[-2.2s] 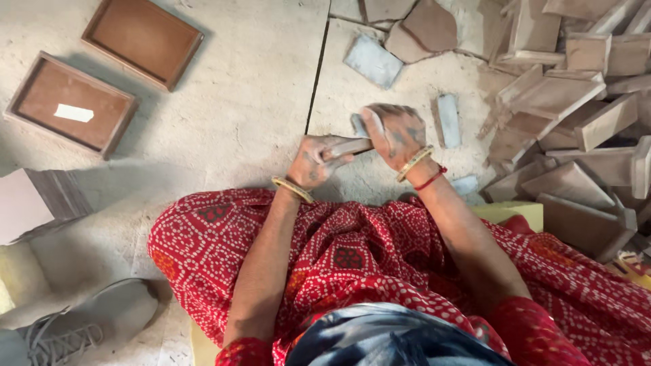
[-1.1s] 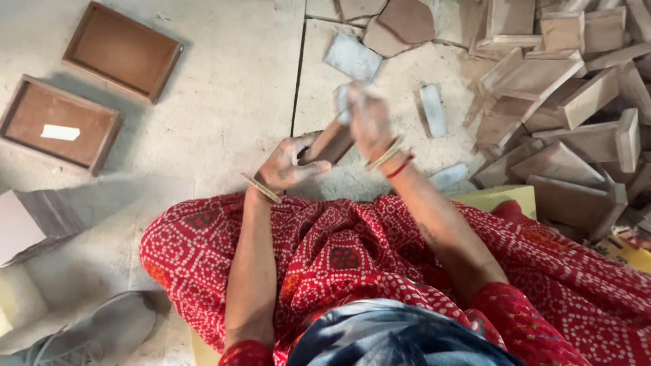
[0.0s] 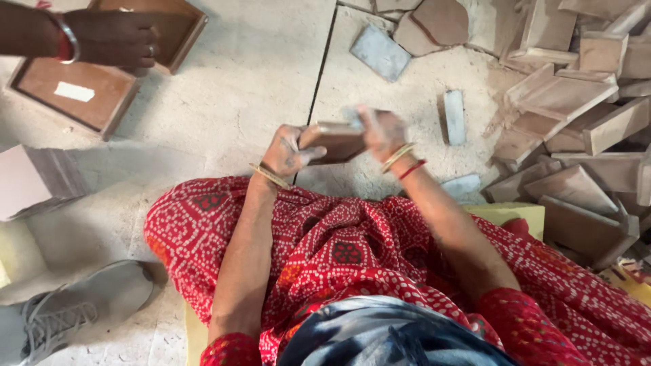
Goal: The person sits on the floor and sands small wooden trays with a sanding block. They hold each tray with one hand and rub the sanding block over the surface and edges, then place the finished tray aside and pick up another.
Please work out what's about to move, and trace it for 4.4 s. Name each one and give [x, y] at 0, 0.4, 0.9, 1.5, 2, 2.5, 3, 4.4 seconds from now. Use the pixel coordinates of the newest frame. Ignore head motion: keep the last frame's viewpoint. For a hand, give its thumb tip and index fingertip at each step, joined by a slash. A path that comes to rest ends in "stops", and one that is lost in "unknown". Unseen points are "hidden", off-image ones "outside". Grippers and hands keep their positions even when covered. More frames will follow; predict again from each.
brown wooden tray: [334, 142] [308, 122] [313, 128] [314, 123] [318, 126] [319, 115] [313, 102] [313, 102]
grey-blue sanding block: [354, 119] [400, 128] [376, 143] [362, 108] [365, 96] [381, 121] outside outside
left hand: [324, 154]/[323, 142] [291, 98]/[287, 99] [288, 113]/[264, 103] [292, 116]/[281, 99] [294, 119]/[283, 103] [293, 114]/[285, 99] [299, 111]/[288, 97] [302, 117]/[291, 100]
right hand: [358, 111]/[364, 125] [401, 120]/[398, 135] [367, 146]/[379, 151] [354, 115]/[370, 122] [356, 105]/[371, 106] [375, 120]/[388, 132] outside outside

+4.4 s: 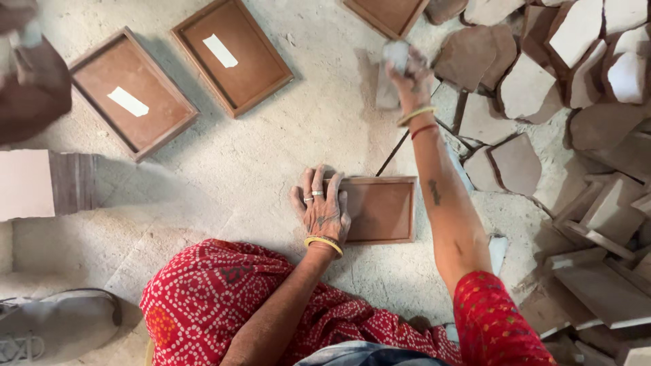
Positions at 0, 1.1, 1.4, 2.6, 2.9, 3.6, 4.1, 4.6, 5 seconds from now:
brown wooden tray: [370, 210] [370, 210] [370, 210] [372, 227] [324, 197] [281, 164] stops
grey-blue sanding block: [396, 61] [388, 61] [394, 100] [416, 234] [366, 220] [401, 232] [390, 234] stops
brown wooden tray: [388, 10] [380, 26] [334, 55] [339, 118] stops
left hand: [342, 195]/[339, 175] [353, 186]/[347, 166] [352, 188]/[346, 169] [350, 196]/[347, 176] [313, 159]/[312, 143] [344, 249]/[344, 237] [339, 256]/[334, 246] [340, 256]/[337, 246] [350, 258]/[350, 248]
right hand: [381, 59]/[390, 45] [392, 66]/[400, 68] [317, 116]/[312, 107] [415, 237]/[426, 248] [364, 227]/[365, 222] [402, 222]/[405, 232] [391, 225]/[394, 233] stops

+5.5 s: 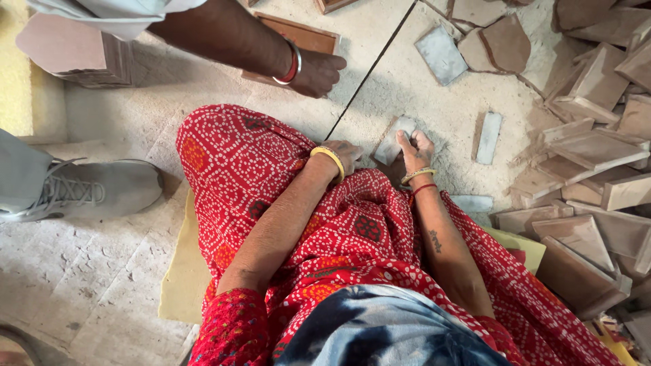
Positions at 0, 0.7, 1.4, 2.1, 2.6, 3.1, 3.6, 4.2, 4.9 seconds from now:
brown wooden tray: [292, 51] [292, 51] [292, 51] [290, 61] [345, 50] [363, 107] [353, 120] [334, 120] [391, 117]
grey-blue sanding block: [398, 138] [397, 138] [397, 137] [393, 140] [387, 136] [424, 113] [385, 104] [373, 83] [420, 103]
left hand: [354, 166]/[357, 157] [354, 167]/[358, 156] [354, 136]/[343, 112] [256, 45]/[244, 41] [326, 53]/[313, 21] [355, 102]/[344, 95] [357, 110]/[359, 93] [337, 116]/[336, 105] [389, 122]/[392, 112]
right hand: [399, 128]/[400, 138] [398, 129]/[402, 141] [396, 130]/[404, 143] [391, 135]/[398, 146] [387, 129]/[392, 132] [424, 118]/[427, 119] [380, 115]/[392, 103] [363, 101]/[369, 75] [416, 109]/[423, 83]

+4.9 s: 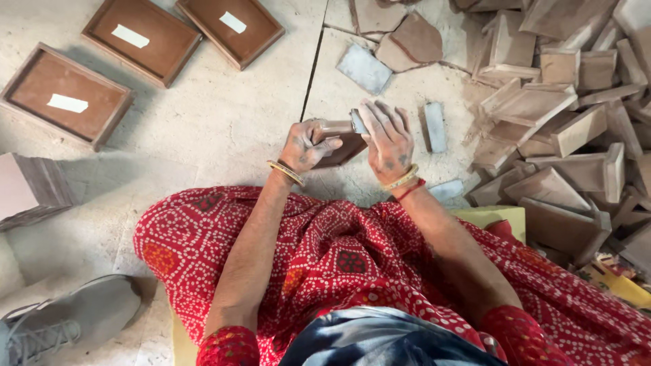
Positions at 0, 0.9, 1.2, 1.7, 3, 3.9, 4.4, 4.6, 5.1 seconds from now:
grey-blue sanding block: [359, 121] [379, 124] [351, 129] [366, 120] [378, 108] [340, 106] [354, 102] [358, 107] [381, 109]
left hand: [340, 144]/[339, 133] [348, 137]/[330, 138] [348, 147]/[336, 147] [346, 140]/[341, 135] [353, 135]/[349, 121] [339, 138]/[339, 127] [339, 138]/[338, 130] [339, 144]/[340, 137] [342, 144]/[320, 143]
right hand: [357, 127]/[355, 103] [378, 130]/[382, 108] [362, 131]/[359, 110] [365, 125]/[365, 100] [382, 102]/[387, 96] [345, 103]/[351, 96] [359, 98]/[363, 95] [363, 102]/[366, 98] [397, 105]/[385, 117]

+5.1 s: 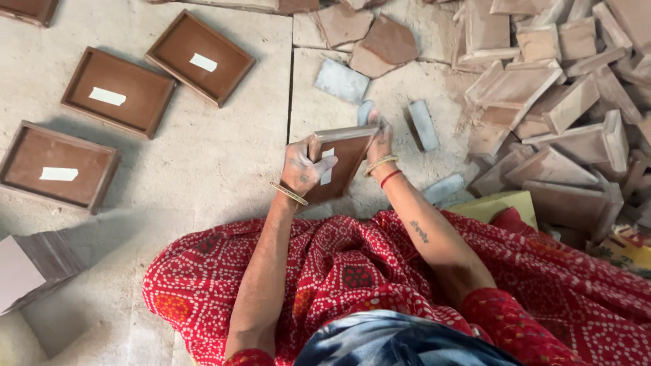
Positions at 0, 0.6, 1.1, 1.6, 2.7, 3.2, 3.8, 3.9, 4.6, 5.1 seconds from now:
brown wooden tray: [338, 163] [308, 165] [303, 173] [311, 172] [299, 169] [317, 164] [319, 167] [297, 164] [297, 160] [301, 164]
grey-blue sanding block: [366, 114] [316, 108] [292, 145] [271, 154] [326, 145] [367, 131] [279, 147] [327, 139] [309, 110] [307, 115]
left hand: [332, 158]/[309, 161] [313, 173]/[312, 149] [307, 178]/[300, 173] [291, 176]/[290, 168] [295, 174]/[274, 171] [304, 170]/[285, 167] [291, 168]/[295, 164] [292, 165]/[291, 157] [299, 161]/[300, 138] [295, 167]/[297, 140]
right hand: [381, 107]/[371, 120] [325, 108]/[336, 104] [308, 149]/[304, 150] [280, 163]/[274, 136] [320, 154]/[317, 140] [364, 137]/[359, 129] [281, 158]/[278, 132] [317, 145]/[317, 126] [300, 106]/[302, 102] [307, 113]/[304, 120]

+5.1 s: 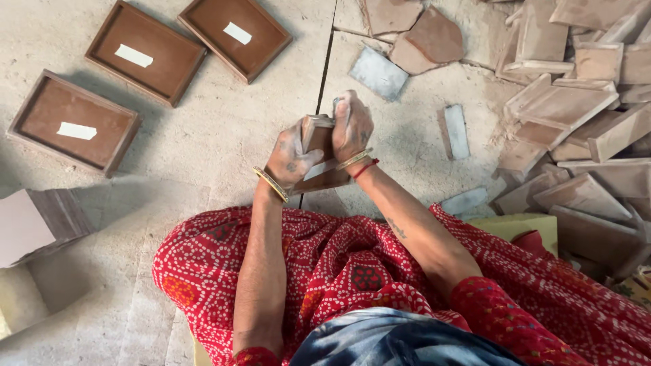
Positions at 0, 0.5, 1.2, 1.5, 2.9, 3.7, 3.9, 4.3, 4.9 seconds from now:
brown wooden tray: [325, 155] [326, 156] [352, 165] [342, 168] [365, 167] [364, 161] [351, 167] [371, 162] [354, 166]
grey-blue sanding block: [340, 105] [334, 108] [346, 122] [323, 125] [332, 140] [311, 144] [358, 126] [330, 158] [381, 133]
left hand: [318, 157]/[325, 129] [316, 160]/[321, 133] [328, 174]/[333, 156] [341, 155]/[335, 150] [360, 174]/[361, 159] [338, 173]/[343, 150] [339, 173]/[344, 151] [346, 176]/[346, 176] [339, 174]/[343, 163]
right hand: [341, 104]/[335, 109] [339, 114]/[332, 112] [342, 114]/[350, 113] [321, 122]/[326, 108] [338, 135]/[345, 138] [315, 136]/[324, 138] [363, 114]/[366, 124] [334, 151]/[336, 144] [377, 128]/[378, 135]

